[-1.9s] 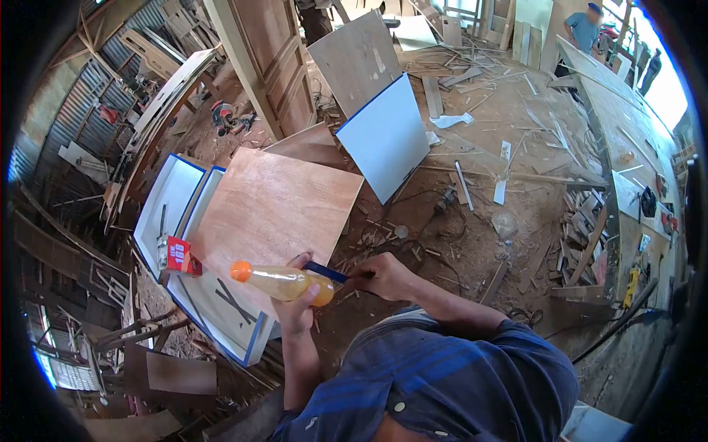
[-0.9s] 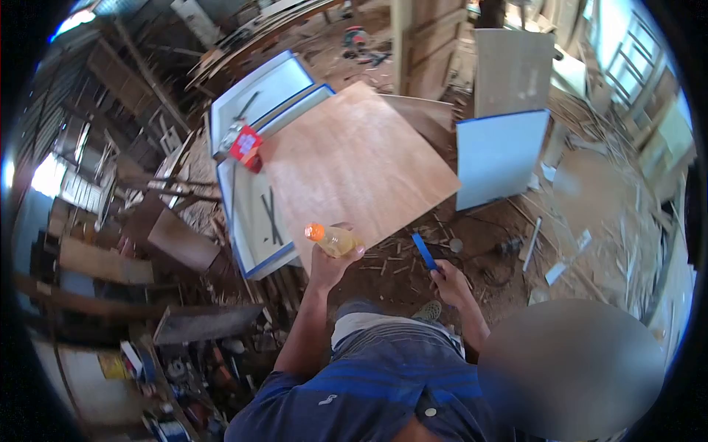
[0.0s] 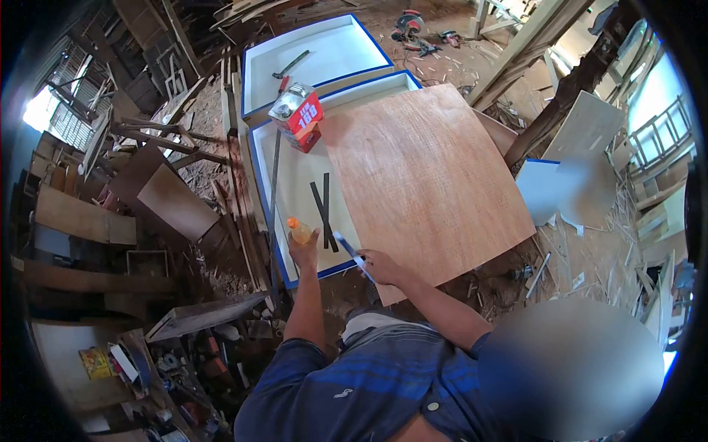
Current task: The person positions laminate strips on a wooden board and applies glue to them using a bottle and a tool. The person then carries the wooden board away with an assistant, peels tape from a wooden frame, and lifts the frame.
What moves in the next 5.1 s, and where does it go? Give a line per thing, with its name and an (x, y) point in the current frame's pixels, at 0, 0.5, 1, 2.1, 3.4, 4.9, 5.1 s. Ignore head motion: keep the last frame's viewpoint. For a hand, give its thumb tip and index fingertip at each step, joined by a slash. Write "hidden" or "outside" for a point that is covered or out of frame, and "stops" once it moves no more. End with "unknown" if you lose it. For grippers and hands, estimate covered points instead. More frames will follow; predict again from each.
glue bottle with orange cap: (300, 232) (297, 238) (312, 249) (529, 320) (350, 209) (311, 245) (312, 243)
bunch of long grey laminate strips: hidden hidden hidden (601, 345) (393, 202) (403, 197) (396, 201)
left hand: (318, 229)/(298, 229) (319, 235)/(306, 234) (347, 237)/(328, 231) (536, 329)/(542, 310) (361, 232)/(361, 215) (322, 250)/(308, 248) (319, 261)/(309, 259)
right hand: (361, 266)/(355, 252) (372, 273)/(376, 254) (555, 398)/(554, 390) (588, 341)/(587, 334) (413, 211)/(411, 221) (437, 222)/(438, 215) (430, 218)/(432, 212)

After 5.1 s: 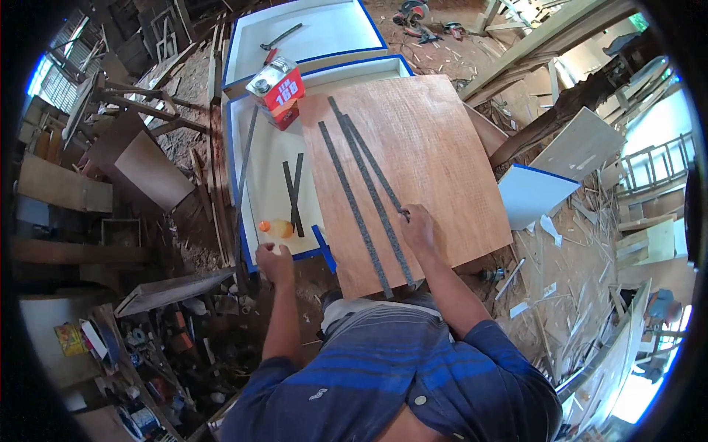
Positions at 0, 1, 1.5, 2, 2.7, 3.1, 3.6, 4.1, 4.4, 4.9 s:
bunch of long grey laminate strips: (368, 192) (369, 184) (363, 181) (357, 190) (368, 188) (368, 189) (367, 189) (383, 184) stops
left hand: (282, 247)/(273, 244) (383, 226)/(372, 206) (380, 228)/(362, 220) (372, 229)/(360, 223) (372, 230)/(353, 224) (367, 226)/(350, 216) (356, 225)/(345, 221) (385, 218)/(372, 214) (389, 220)/(375, 214) (383, 228)/(373, 224)
right hand: (402, 215)/(405, 209) (407, 229)/(403, 212) (403, 230)/(397, 213) (385, 219)/(377, 204) (391, 232)/(389, 217) (399, 235)/(396, 218) (399, 235)/(395, 217) (410, 235)/(403, 224) (416, 233)/(410, 218) (421, 232)/(415, 215)

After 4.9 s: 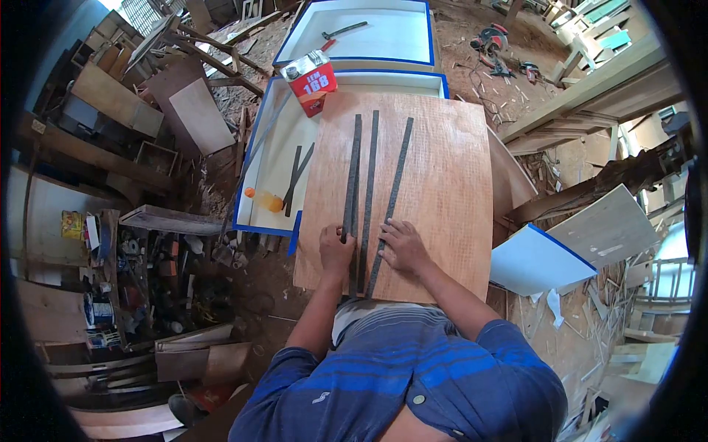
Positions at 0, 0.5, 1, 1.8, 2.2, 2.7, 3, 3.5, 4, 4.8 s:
left hand: (348, 235)/(340, 227) (370, 231)/(359, 222) (378, 229)/(361, 222) (340, 262)/(327, 252) (352, 247)/(341, 235) (381, 244)/(361, 229) (379, 243)/(362, 231) (375, 238)/(364, 229) (376, 233)/(366, 227) (354, 227)/(351, 229)
right hand: (382, 253)/(382, 235) (381, 251)/(376, 232) (449, 237)/(460, 224) (483, 239)/(489, 251) (483, 239)/(488, 251) (483, 238)/(487, 249) (486, 239)/(491, 249) (487, 240)/(490, 249) (484, 239)/(488, 246) (402, 257)/(409, 237)

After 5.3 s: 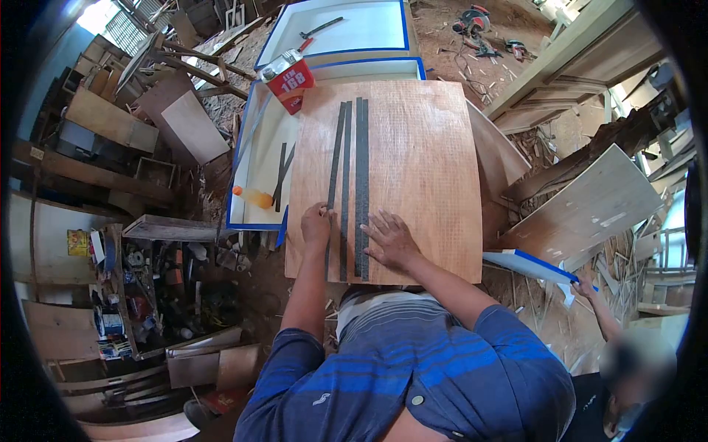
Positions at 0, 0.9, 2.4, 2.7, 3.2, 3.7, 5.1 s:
glue bottle with orange cap: (254, 197) (254, 197) (254, 197) (254, 197) (254, 197) (254, 197) (279, 194)
bunch of long grey laminate strips: (352, 188) (353, 185) (353, 185) (352, 184) (351, 191) (350, 187) (338, 178)
left hand: (330, 212)/(325, 205) (356, 218)/(346, 202) (357, 224)/(351, 204) (355, 230)/(344, 208) (351, 288)/(344, 248) (351, 283)/(343, 246) (272, 202)/(273, 181)
right hand: (367, 251)/(365, 226) (366, 249)/(364, 223) (366, 246)/(365, 216) (367, 245)/(365, 218) (360, 251)/(349, 230) (358, 251)/(348, 228) (302, 226)/(320, 196)

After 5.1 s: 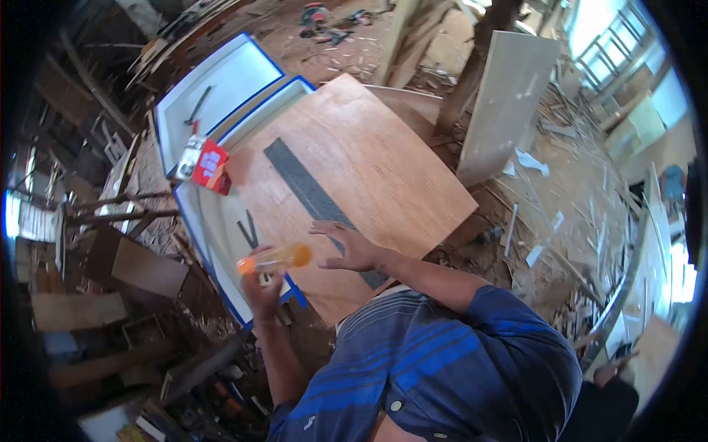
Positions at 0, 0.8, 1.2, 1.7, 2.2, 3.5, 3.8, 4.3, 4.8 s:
glue bottle with orange cap: (277, 260) (344, 189) (311, 135) (268, 131) (270, 129) (290, 164) (270, 138) (301, 180) (308, 190)
left hand: (281, 267)/(267, 250) (347, 217)/(324, 209) (366, 240)/(341, 228) stops
right hand: (321, 267)/(314, 234) (357, 194)/(359, 180) (308, 140)/(311, 116) (262, 136)/(262, 114) (265, 134)/(265, 112) (289, 167)/(281, 148) (268, 145)/(264, 125) (303, 183)/(292, 165) (312, 198)/(298, 178)

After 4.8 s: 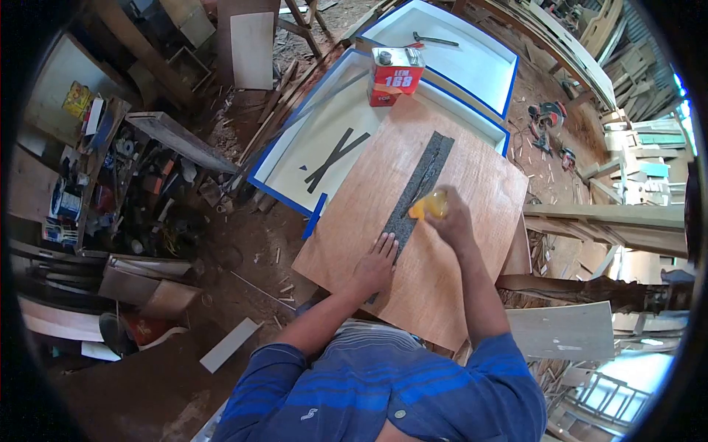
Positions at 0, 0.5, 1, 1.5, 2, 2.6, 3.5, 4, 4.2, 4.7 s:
glue bottle with orange cap: (431, 204) (429, 173) (317, 137) stops
bunch of long grey laminate strips: (405, 212) (409, 212) (426, 201) (425, 209) (411, 203) (407, 213) (407, 213) (407, 213) (407, 213) (411, 205)
short dark laminate strip: (330, 160) (330, 160) (330, 160) (328, 159) (325, 165) (305, 155) (435, 198) (473, 235) (472, 223) (466, 171)
short dark laminate strip: (337, 157) (337, 157) (337, 157) (329, 154) (319, 162) (293, 150) (306, 162) stops
left hand: (395, 267)/(394, 242) (394, 267)/(393, 241) (394, 268)/(394, 249) (389, 277)/(392, 268) (381, 260)/(386, 241) (267, 129)/(275, 126) (271, 138)/(273, 142) (287, 158)/(287, 158) (305, 179)/(303, 178) (404, 261)/(406, 244)
right hand: (426, 211)/(440, 190) (449, 191)/(430, 183) (309, 146)/(317, 136) (323, 164)/(320, 162) (316, 166)/(311, 164) (295, 145)/(296, 139) (439, 170)/(449, 170) (467, 232)/(473, 224) (468, 205)/(470, 197) (453, 152)/(449, 146)

